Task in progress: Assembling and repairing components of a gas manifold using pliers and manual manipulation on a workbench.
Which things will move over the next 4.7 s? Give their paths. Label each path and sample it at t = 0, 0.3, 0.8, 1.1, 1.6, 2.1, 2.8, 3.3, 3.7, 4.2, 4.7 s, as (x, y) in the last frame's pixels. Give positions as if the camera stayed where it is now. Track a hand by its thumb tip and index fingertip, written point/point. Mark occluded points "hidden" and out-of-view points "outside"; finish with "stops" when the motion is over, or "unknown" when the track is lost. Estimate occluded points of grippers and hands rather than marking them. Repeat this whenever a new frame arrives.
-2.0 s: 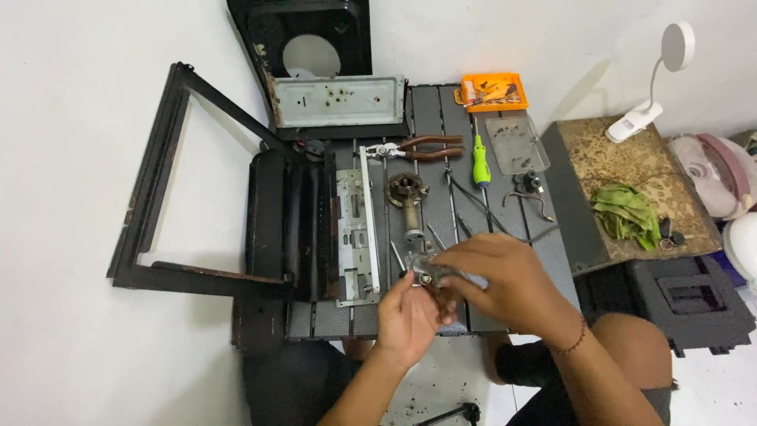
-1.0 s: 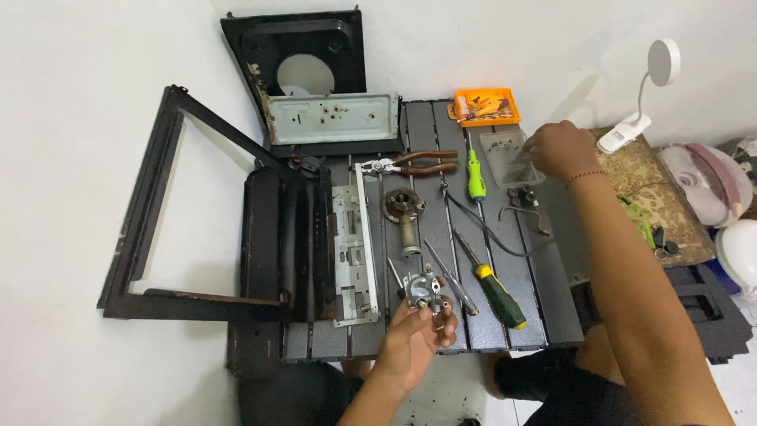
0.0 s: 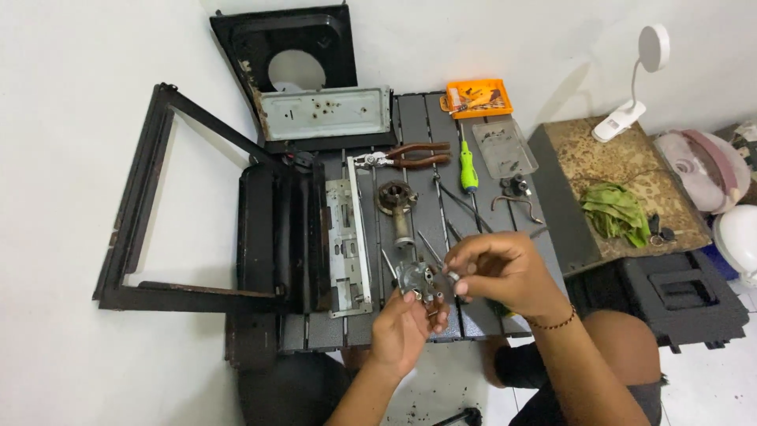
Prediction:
grey cast-metal gas valve body: (418, 279) (418, 277) (413, 276) (411, 276) (408, 273) (406, 270) (403, 273) (401, 275) (402, 276) (405, 280) (409, 282)
small metal threaded fitting: (454, 277) (444, 285) (435, 291) (445, 268) (416, 285) (415, 283) (420, 284) (421, 285) (420, 283) (421, 288) (426, 288)
left hand: (416, 296)/(429, 287) (410, 292)/(428, 279) (404, 288)/(423, 276) (403, 287)/(424, 276) (399, 279)/(422, 278) (407, 282)/(417, 279) (406, 284)/(413, 271) (400, 284)/(408, 283) (400, 281)/(405, 287) (407, 282)/(414, 284) (413, 285)/(417, 290)
right hand: (454, 289)/(453, 270) (440, 297)/(439, 279) (431, 306)/(431, 285) (443, 281)/(435, 269) (428, 296)/(424, 280) (426, 288)/(417, 286) (427, 293)/(420, 276) (429, 285)/(425, 277) (434, 287)/(425, 279) (434, 290)/(425, 286) (436, 290)/(429, 291)

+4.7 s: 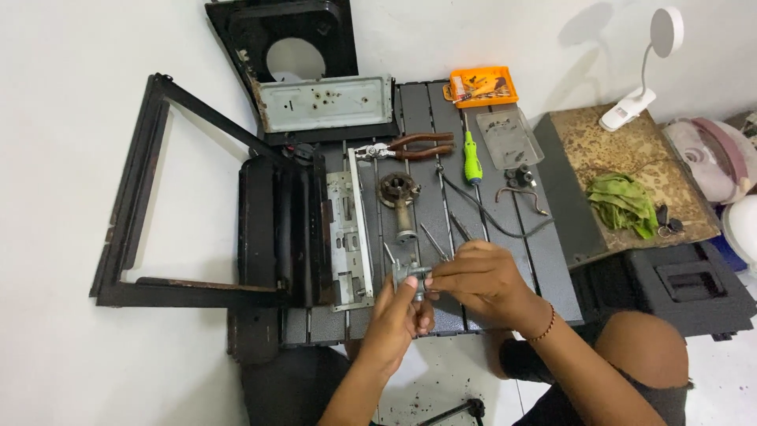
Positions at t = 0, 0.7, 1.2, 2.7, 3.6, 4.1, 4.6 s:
left hand: (415, 281)/(418, 286) (411, 284)/(419, 281) (406, 288)/(416, 274) (407, 281)/(417, 276) (408, 280)/(417, 274) (408, 280)/(413, 275) (406, 283)/(402, 266)

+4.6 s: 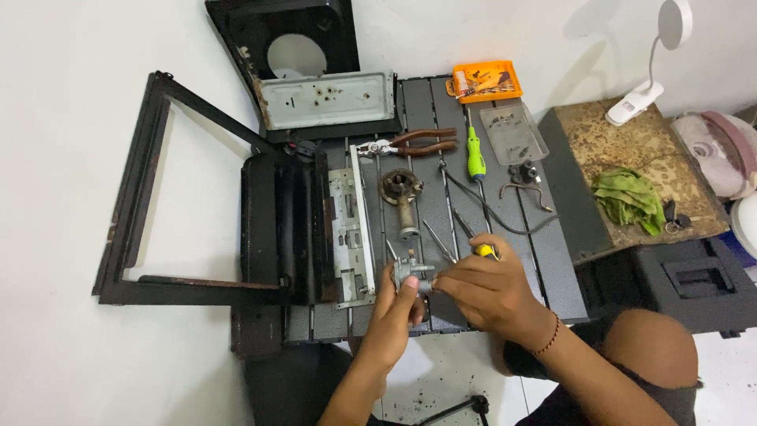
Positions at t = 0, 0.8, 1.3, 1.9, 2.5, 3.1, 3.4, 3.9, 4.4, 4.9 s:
grey cast-metal gas valve body: (409, 275) (412, 275) (415, 275) (429, 293) (442, 300) (424, 282) (424, 281) (424, 280) (422, 280) (414, 276)
small metal threaded fitting: (431, 286) (435, 288) (437, 291) (449, 301) (449, 299) (449, 297) (449, 296) (450, 296) (446, 293) (435, 291)
left hand: (410, 280)/(406, 263) (415, 283)/(417, 265) (424, 290)/(408, 256) (445, 311)/(428, 272) (459, 322)/(440, 279) (430, 294)/(427, 261) (428, 292)/(428, 264) (426, 291)/(427, 265) (422, 287)/(420, 264) (415, 281)/(419, 267)
right hand: (447, 283)/(439, 287) (447, 281)/(442, 285) (444, 286)/(448, 295) (449, 306)/(440, 293) (463, 309)/(455, 305) (459, 302)/(457, 300) (459, 298)/(460, 298) (459, 298)/(463, 294) (468, 289)/(455, 293) (455, 292)/(443, 289)

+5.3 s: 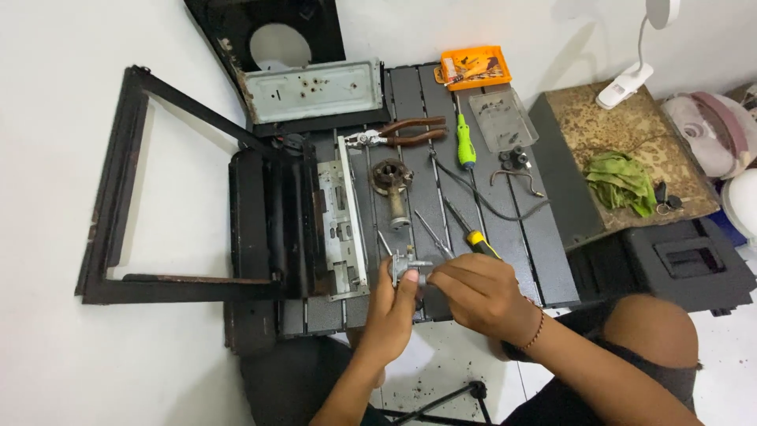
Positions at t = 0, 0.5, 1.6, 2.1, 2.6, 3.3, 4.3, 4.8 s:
small metal threaded fitting: (427, 279) (429, 281) (427, 279) (428, 281) (431, 280) (431, 282) (450, 280) hidden
left hand: (409, 272)/(411, 256) (410, 274)/(417, 264) (410, 273)/(419, 271) (414, 273)/(420, 260) (415, 274)/(421, 265) (417, 285)/(400, 254) (436, 290)/(419, 250) (404, 270)/(426, 255)

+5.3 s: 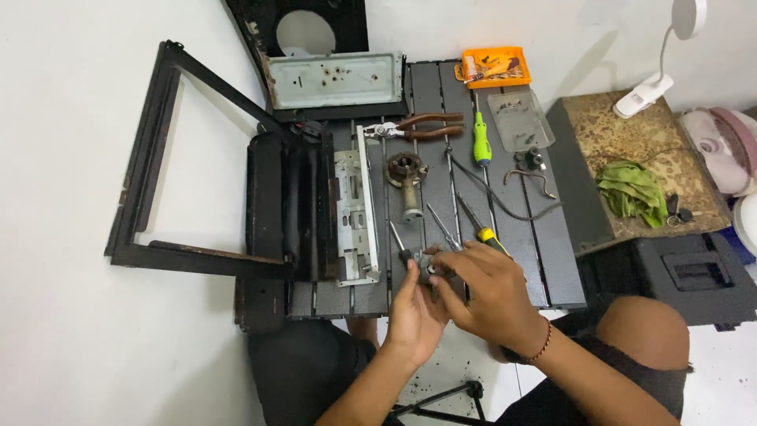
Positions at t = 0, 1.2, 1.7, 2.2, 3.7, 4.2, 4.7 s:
grey cast-metal gas valve body: (427, 266) (426, 271) (429, 273) (441, 280) (438, 284) stops
brown-handled pliers: (412, 127) (406, 127) (460, 121) (527, 282) (508, 305) (502, 310) (495, 316)
left hand: (411, 260)/(440, 254) (403, 262)/(434, 261) (405, 261)/(441, 272) (420, 281)/(450, 276) (427, 288)/(447, 267) stops
right hand: (434, 277)/(437, 260) (424, 139)/(422, 124) (466, 155)/(474, 143) (531, 298)/(529, 265) (508, 359)/(516, 324) (505, 368)/(505, 327) (498, 374)/(511, 342)

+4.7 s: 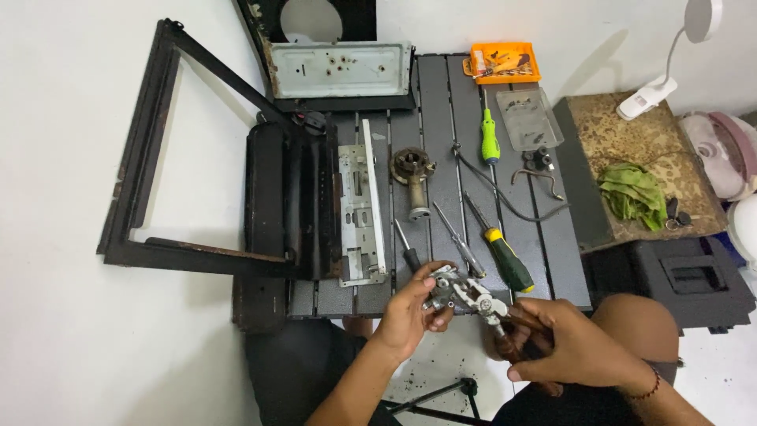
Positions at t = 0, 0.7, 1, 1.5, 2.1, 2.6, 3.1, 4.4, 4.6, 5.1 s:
brown-handled pliers: (503, 318) (491, 322) (490, 320) (487, 320) (492, 323) (500, 294) (485, 284) (522, 326) (508, 338) (501, 344)
left hand: (431, 285)/(450, 270) (439, 284)/(453, 275) (442, 286)/(452, 276) (445, 285)/(452, 276) (417, 274)/(454, 278) (420, 276)/(444, 266) (432, 285)/(434, 257) (435, 291)/(439, 269) (439, 293)/(443, 268) (444, 297)/(443, 269)
right hand: (504, 376)/(518, 345) (504, 366)/(524, 339) (505, 365)/(517, 338) (503, 360)/(502, 334) (512, 357)/(527, 341) (459, 324)/(475, 303) (461, 301)/(492, 312) (522, 365)/(524, 348) (513, 370)/(536, 370) (501, 378)/(526, 373)

